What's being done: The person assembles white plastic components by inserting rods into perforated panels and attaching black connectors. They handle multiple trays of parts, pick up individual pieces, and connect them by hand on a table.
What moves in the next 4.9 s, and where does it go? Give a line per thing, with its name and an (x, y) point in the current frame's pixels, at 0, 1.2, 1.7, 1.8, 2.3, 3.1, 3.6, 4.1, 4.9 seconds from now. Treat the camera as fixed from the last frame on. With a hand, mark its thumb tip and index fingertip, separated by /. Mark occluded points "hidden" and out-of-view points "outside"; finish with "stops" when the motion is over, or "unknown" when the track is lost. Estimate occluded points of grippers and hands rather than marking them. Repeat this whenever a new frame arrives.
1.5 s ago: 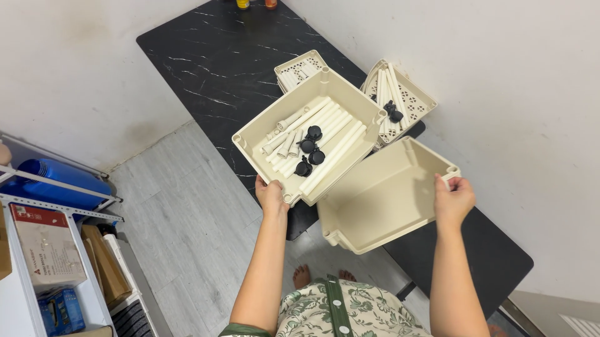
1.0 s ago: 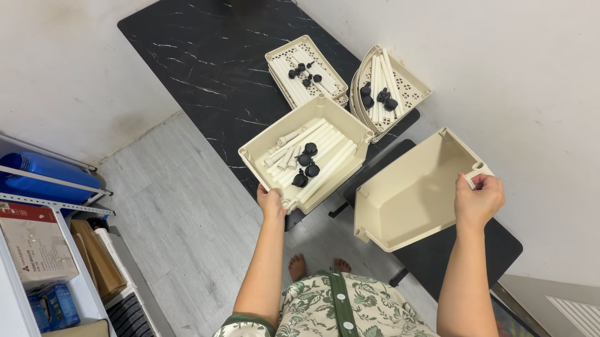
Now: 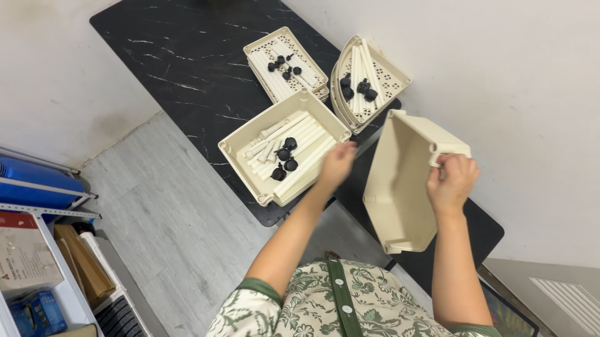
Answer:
empty beige plastic bin: (411, 183) (380, 162) (373, 158) (373, 157) (378, 161) (379, 174) (387, 175) (394, 179) (394, 179)
left hand: (352, 149)/(353, 145) (363, 166)/(366, 162) (353, 164)/(339, 160) (350, 166)/(334, 161) (349, 168)/(336, 164) (376, 197)/(378, 185) (352, 190)/(351, 179) (359, 198)/(360, 189) (281, 174)/(281, 166)
right hand: (436, 168)/(439, 163) (389, 178)/(389, 166) (379, 177)/(381, 166) (377, 178)/(382, 166) (377, 175)/(383, 166) (386, 173)/(422, 179) (419, 201)/(413, 197) (402, 200)/(400, 197) (326, 162)/(324, 161)

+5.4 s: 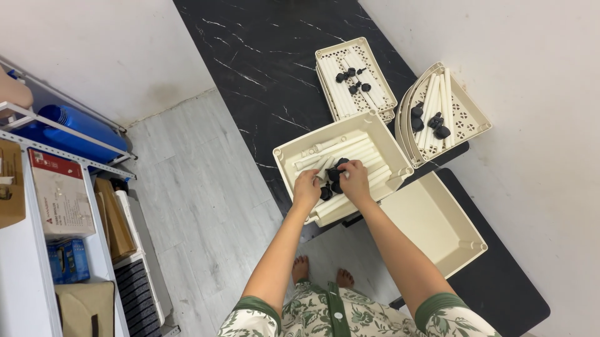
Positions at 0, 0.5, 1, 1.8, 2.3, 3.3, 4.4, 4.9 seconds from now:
black caster wheel: (334, 174) (339, 164) (368, 175) (443, 241) (474, 247) (445, 239) (456, 261) (455, 259)
short white plastic leg: (322, 172) (325, 164) (334, 173) (389, 199) (400, 203) (388, 205) (407, 224) (414, 236)
left hand: (315, 179)/(317, 171) (332, 182)/(322, 177) (331, 170)/(336, 176) (362, 171)/(380, 180) (361, 168)/(376, 173) (367, 175)/(377, 174) (383, 178)/(384, 158) (391, 192)/(386, 199)
right hand: (342, 175)/(340, 167) (337, 179)/(343, 165) (369, 179)/(367, 175) (424, 208)/(407, 192) (435, 211)/(426, 185) (402, 205)/(408, 189) (393, 218)/(403, 203) (402, 224)/(407, 211)

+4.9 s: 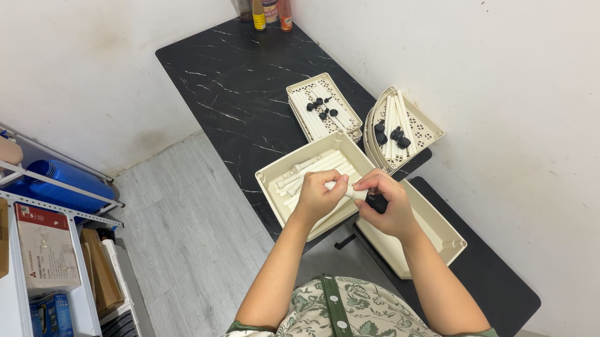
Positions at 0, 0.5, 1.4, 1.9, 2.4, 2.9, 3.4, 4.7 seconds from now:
black caster wheel: (376, 202) (375, 200) (353, 197) (348, 191) (336, 181) (336, 181) hidden hidden
black caster wheel: (320, 195) (320, 195) (320, 195) (320, 195) (320, 195) (317, 197) (335, 188) (361, 190)
short white plastic leg: (347, 190) (349, 188) (336, 174) (347, 173) (334, 168) stops
short white plastic leg: hidden hidden hidden hidden hidden (289, 186) (297, 177) (326, 175)
left hand: (346, 177)/(344, 184) (346, 175)/(343, 186) (326, 170)/(317, 154) (304, 195)/(298, 187) (295, 194)/(295, 186) (294, 192)/(292, 180) (306, 183)/(299, 176) (322, 174)/(312, 157)
right hand: (357, 202)/(359, 189) (358, 200)/(359, 190) (358, 196)/(354, 186) (348, 190)/(351, 187) (340, 186)/(343, 178) (313, 204)/(318, 189) (337, 187)/(334, 179) (354, 197)/(359, 176)

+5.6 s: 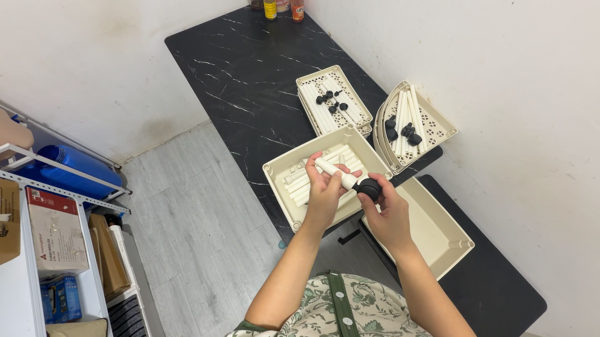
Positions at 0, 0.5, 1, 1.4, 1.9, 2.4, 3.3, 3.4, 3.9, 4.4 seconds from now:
black caster wheel: (368, 190) (373, 200) (388, 214) (396, 201) (390, 185) (380, 191) (356, 182) (353, 183) (352, 181) (352, 178)
short white plastic leg: (337, 173) (346, 175) (353, 198) (361, 196) (358, 191) (349, 194) (356, 166) (355, 164) (349, 155) (349, 155)
left hand: (338, 173)/(323, 151) (350, 176)/(339, 153) (366, 207)/(348, 197) (371, 202)/(361, 189) (370, 199)/(361, 184) (361, 205)/(347, 189) (322, 202)/(319, 194) (320, 202)/(316, 195) (300, 187)/(300, 172) (294, 186)/(294, 176)
right hand: (360, 195)/(369, 174) (374, 193)/(365, 181) (389, 186)/(366, 189) (396, 161)/(374, 191) (379, 141)/(367, 181) (362, 159)/(353, 181) (350, 185)/(354, 173) (348, 185)/(352, 168) (338, 177)/(331, 162) (325, 182)/(317, 172)

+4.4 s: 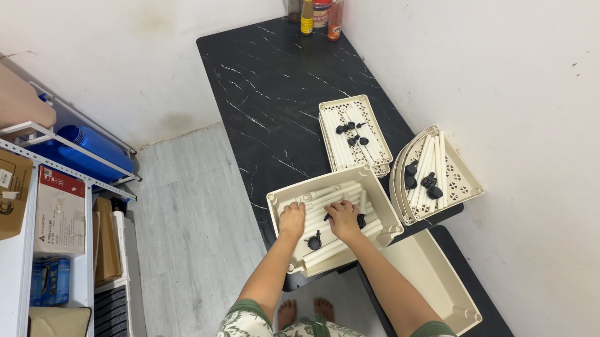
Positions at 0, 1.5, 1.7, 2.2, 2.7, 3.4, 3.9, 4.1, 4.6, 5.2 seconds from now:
black caster wheel: (332, 214) (392, 276) (388, 277) (382, 279) (392, 290) (407, 288) (403, 278) (401, 273) (404, 281) (398, 293)
short white plastic leg: (294, 205) (351, 245) (350, 246) (342, 244) (354, 258) (368, 285) (364, 281) (362, 277) (369, 294) (366, 301)
left hand: (298, 216)/(300, 206) (342, 230)/(358, 231) (343, 231)/(359, 230) (345, 238)/(346, 225) (360, 257)/(353, 237) (367, 286)/(373, 269) (364, 279)/(369, 262) (357, 271)/(366, 252) (374, 292)/(377, 269) (376, 295)/(380, 274)
right hand: (332, 218)/(325, 207) (381, 274)/(393, 248) (373, 276)/(386, 249) (368, 276)/(383, 250) (401, 256)/(368, 236) (390, 239)/(374, 259) (406, 221)/(368, 245) (409, 235)/(373, 240) (388, 248)/(369, 251) (391, 264)/(366, 249)

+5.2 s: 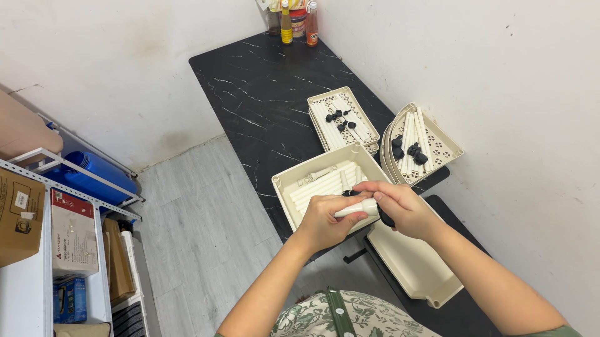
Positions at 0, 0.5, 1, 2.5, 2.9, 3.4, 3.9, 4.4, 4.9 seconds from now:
black caster wheel: (386, 214) (374, 203) (349, 205) hidden (336, 201) (336, 201) (336, 201) hidden hidden
black caster wheel: hidden hidden (319, 214) (319, 214) (315, 215) (333, 198) (350, 192) (376, 197) (374, 201)
short white plastic leg: (357, 209) (344, 191) (337, 194) (336, 174) (336, 174) (336, 174) hidden hidden hidden
short white plastic leg: (321, 173) (321, 173) (321, 173) (321, 173) (319, 171) (312, 179) (325, 176) (338, 185) (337, 185)
left hand: (367, 215)/(368, 197) (345, 194)/(331, 172) (318, 204)/(314, 198) (309, 204)/(311, 192) (315, 189)/(319, 173) (312, 189)/(310, 179) (334, 179)/(331, 178) (329, 178)/(336, 170) (339, 188)/(324, 170)
right hand: (378, 194)/(357, 189) (364, 184)/(354, 186) (346, 199)/(349, 189) (325, 203)/(323, 194) (317, 220)/(313, 205) (337, 202)/(337, 191) (361, 190)/(354, 182) (378, 197)/(380, 182) (365, 199)/(374, 188)

